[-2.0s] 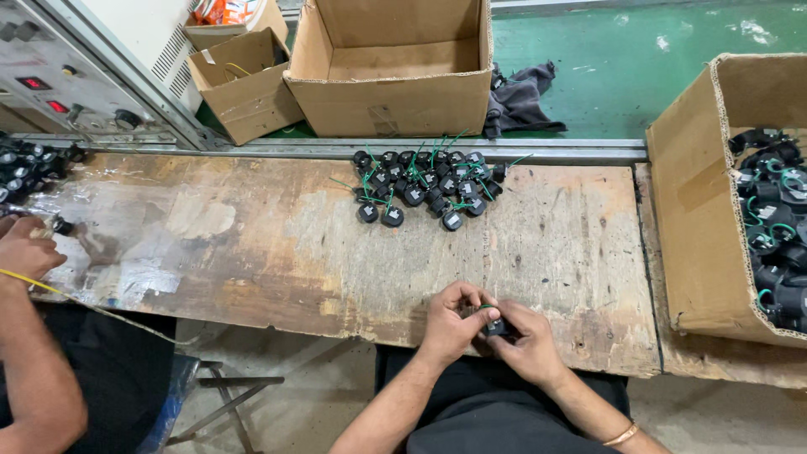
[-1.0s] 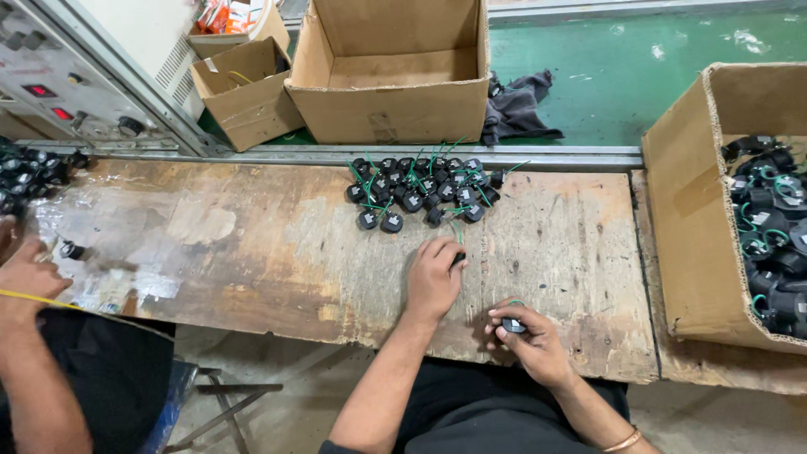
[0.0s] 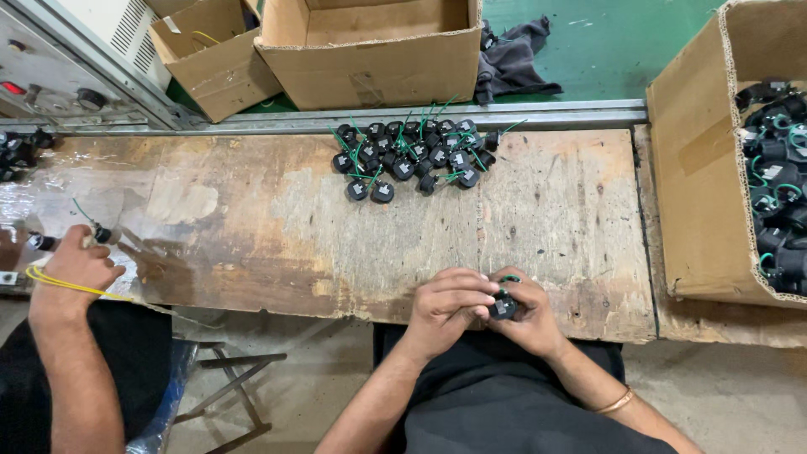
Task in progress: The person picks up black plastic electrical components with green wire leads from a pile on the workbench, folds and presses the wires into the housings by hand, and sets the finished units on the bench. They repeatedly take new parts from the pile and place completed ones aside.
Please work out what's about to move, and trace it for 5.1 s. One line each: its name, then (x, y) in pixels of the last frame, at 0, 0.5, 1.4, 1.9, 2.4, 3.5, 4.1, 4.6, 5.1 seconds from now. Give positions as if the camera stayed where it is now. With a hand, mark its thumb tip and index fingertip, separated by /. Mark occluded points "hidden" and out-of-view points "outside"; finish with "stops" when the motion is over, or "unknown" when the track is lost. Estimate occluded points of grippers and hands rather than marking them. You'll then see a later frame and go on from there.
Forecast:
black component with green wire: (503, 304) (504, 308) (503, 308) (525, 326) (535, 317) (518, 328) (520, 328) (525, 327) (530, 323)
black component with green wire: (426, 184) (426, 184) (426, 184) (426, 184) (437, 217) (491, 323) (491, 321) (494, 321) (503, 317)
left hand: (487, 309)/(489, 297) (501, 311)/(500, 293) (489, 320)/(490, 300) (471, 272)/(462, 256) (432, 214)/(433, 201) (486, 313)/(468, 298) (296, 233)/(249, 214) (208, 224)/(155, 202) (432, 426)/(410, 405)
right hand: (483, 317)/(490, 296) (486, 317)/(492, 291) (483, 321)/(488, 297) (487, 335)/(503, 321) (505, 326)/(498, 283) (483, 342)/(480, 310) (486, 346)/(479, 313) (491, 346)/(483, 314) (501, 337)/(487, 309)

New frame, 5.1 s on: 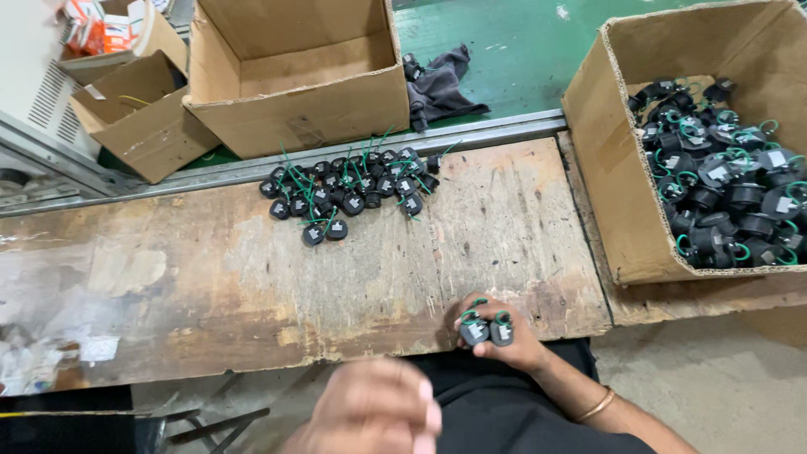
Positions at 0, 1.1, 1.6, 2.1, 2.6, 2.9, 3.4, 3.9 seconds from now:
black component with green wire: (411, 204) (420, 198) (440, 264) (480, 300) (476, 311) (477, 303) (474, 309) (483, 301)
black component with green wire: hidden (377, 197) (377, 197) (377, 197) (377, 197) (377, 197) (377, 197) (393, 220)
left hand: outside/(379, 443) (428, 225)/(421, 204) (427, 254)/(422, 246) (470, 305)/(467, 295) (469, 293)/(468, 285) (463, 297)/(468, 287) (455, 260)/(438, 256) (395, 210)/(391, 197)
right hand: (478, 351)/(460, 325) (520, 299)/(518, 290) (474, 307)/(471, 261) (467, 307)/(465, 290) (464, 321)/(460, 297) (465, 314)/(462, 289) (462, 321)/(459, 297) (469, 309)/(466, 281)

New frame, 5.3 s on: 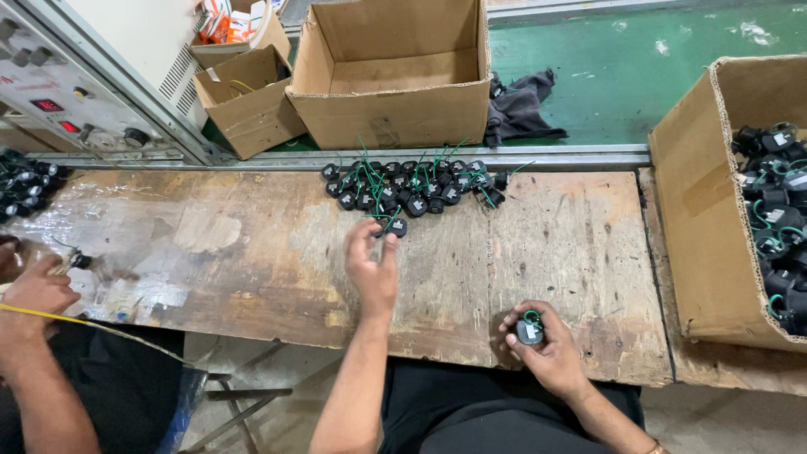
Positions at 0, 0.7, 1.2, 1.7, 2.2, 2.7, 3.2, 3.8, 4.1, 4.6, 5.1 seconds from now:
black component with green wire: (531, 330) (518, 345) (519, 344) (516, 343) hidden hidden hidden hidden hidden hidden hidden
black component with green wire: hidden hidden (450, 276) (442, 297) (474, 324) (511, 355) (520, 341) (516, 344) (506, 354) (541, 346) (543, 349)
black component with green wire: hidden hidden hidden (441, 259) (441, 259) (441, 259) (441, 259) (441, 259) (441, 259) (444, 257) (463, 295)
black component with green wire: hidden (415, 242) (490, 258) stops
left hand: (393, 231)/(380, 221) (419, 231)/(387, 208) (476, 270)/(460, 240) (445, 306)/(440, 289) (500, 347)/(511, 346) (504, 342)/(517, 341) (492, 337)/(503, 331) (503, 344)/(505, 329) (514, 347)/(501, 322) (447, 271)/(447, 251) (451, 288)/(459, 286)
right hand: (510, 337)/(515, 311) (500, 347)/(496, 338) (502, 347)/(496, 338) (498, 349)/(492, 341) (500, 355)/(500, 304) (493, 366)/(494, 327) (503, 357)/(508, 330) (505, 357)/(507, 332) (498, 357)/(497, 338) (505, 348)/(524, 339) (509, 352)/(507, 320)

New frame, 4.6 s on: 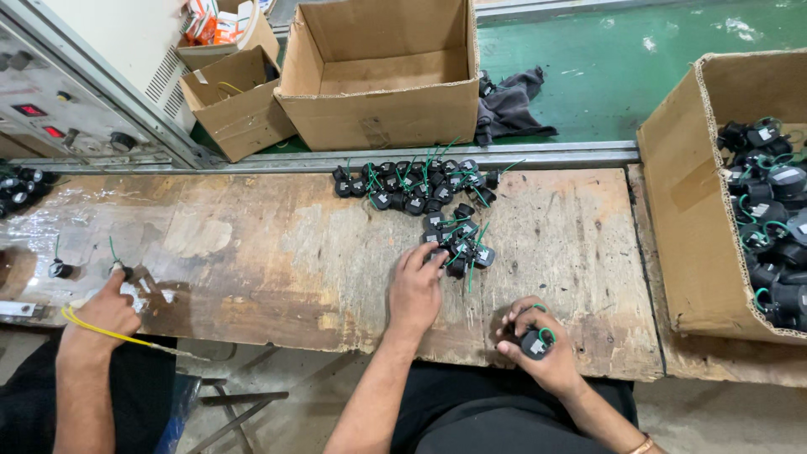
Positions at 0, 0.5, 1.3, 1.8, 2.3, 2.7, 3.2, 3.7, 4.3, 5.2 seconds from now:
black component with green wire: (536, 343) (537, 346) (519, 357) (544, 326) (542, 323) (545, 328) (553, 332) (561, 318) (554, 324) (559, 318)
black component with green wire: (438, 256) (457, 294) (499, 341) (528, 316) (524, 310) (525, 309) (536, 312) (548, 298) stops
black component with green wire: (431, 238) (431, 238) (431, 238) (467, 278) (507, 324) (504, 325) (513, 326) (526, 312) (524, 305) (520, 295)
black component with green wire: hidden hidden hidden (447, 236) (447, 236) (447, 236) (447, 236) (439, 244) (511, 322) (525, 318)
left hand: (441, 270)/(441, 251) (445, 287)/(453, 285) (504, 330)/(486, 322) (437, 256)/(435, 244) (503, 297)/(508, 292) (494, 323)/(497, 310) (484, 281)/(476, 275) (448, 256)/(444, 248) (508, 295)/(510, 290) (469, 258)/(464, 240)
right hand: (500, 346)/(519, 337) (504, 349)/(501, 318) (494, 354)/(497, 329) (526, 332)/(513, 305) (519, 322)/(512, 288) (510, 325)/(516, 293) (526, 331)/(523, 298) (551, 310)/(534, 283) (524, 328)/(530, 291) (546, 311)/(534, 281)

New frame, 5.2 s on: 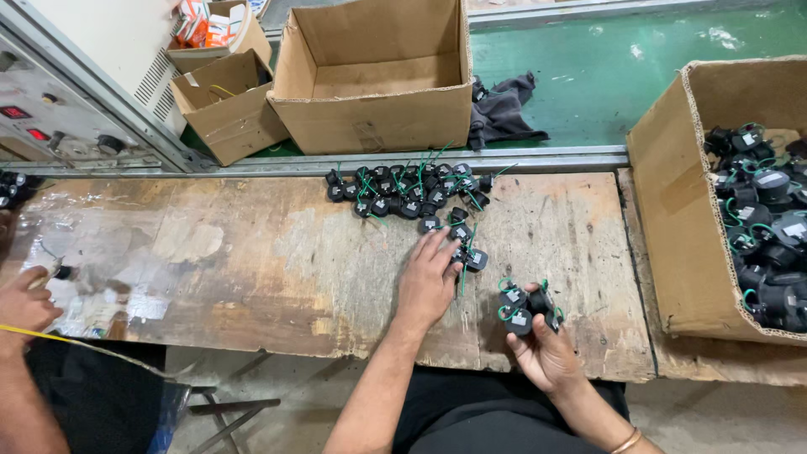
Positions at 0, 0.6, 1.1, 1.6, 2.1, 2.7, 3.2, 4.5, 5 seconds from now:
black component with green wire: (552, 320) (544, 326) (526, 334) (521, 338) (529, 340) (541, 336) (539, 339) hidden hidden
black component with green wire: (537, 301) (531, 305) (510, 308) (508, 314) (519, 314) (531, 310) (529, 313) hidden hidden
black component with green wire: (513, 298) (502, 306) hidden hidden hidden (492, 313) (489, 315) hidden hidden
black component with green wire: (518, 320) (506, 330) (484, 344) hidden hidden (493, 340) (491, 342) hidden hidden
black component with green wire: (455, 252) (410, 265) (498, 324) (493, 327) (509, 332) (517, 327) (513, 330) hidden hidden
left hand: (463, 261)/(457, 243) (411, 263)/(405, 253) (502, 306)/(502, 288) (492, 329)/(483, 316) (512, 322)/(495, 312) (592, 441)/(612, 427) outside (445, 294)/(428, 264) (450, 305)/(441, 285)
right hand: (539, 314)/(527, 284) (525, 323)/(517, 290) (506, 339)/(497, 289) (491, 338)/(498, 287) (504, 349)/(506, 289) (521, 345)/(516, 287) (517, 349)/(513, 291) (716, 280)/(738, 262) (499, 356)/(494, 329)

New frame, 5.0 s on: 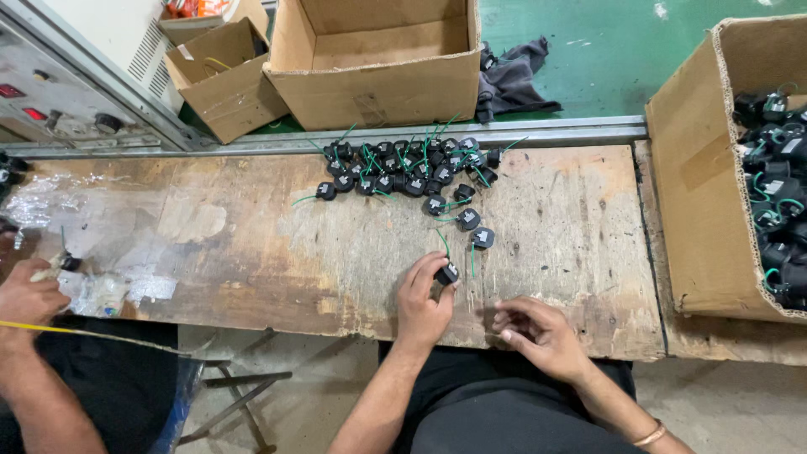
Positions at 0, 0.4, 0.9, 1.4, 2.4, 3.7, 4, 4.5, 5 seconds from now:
black component with green wire: (446, 272) (516, 312) (510, 315) (508, 323) hidden hidden hidden hidden hidden
black component with green wire: (482, 237) (482, 237) (482, 237) (482, 237) (516, 304) (516, 321) (517, 321) (521, 306) hidden
black component with green wire: (325, 190) (325, 190) (325, 190) (325, 190) (325, 190) hidden (375, 253) (365, 274) (510, 330)
black component with green wire: hidden hidden hidden hidden (327, 191) (340, 190) (387, 228) stops
left hand: (456, 283)/(447, 263) (502, 306)/(493, 293) (500, 322)/(503, 310) (513, 313)/(498, 308) (486, 272)/(490, 262) (371, 205)/(351, 179) (397, 245)/(390, 229) (371, 261)/(366, 248) (502, 309)/(510, 300)
right hand: (505, 334)/(501, 307) (498, 327)/(492, 288) (495, 327)/(491, 302) (499, 332)/(497, 307) (505, 318)/(510, 271) (501, 322)/(492, 312) (506, 323)/(499, 313) (503, 315)/(498, 294) (495, 332)/(495, 302)

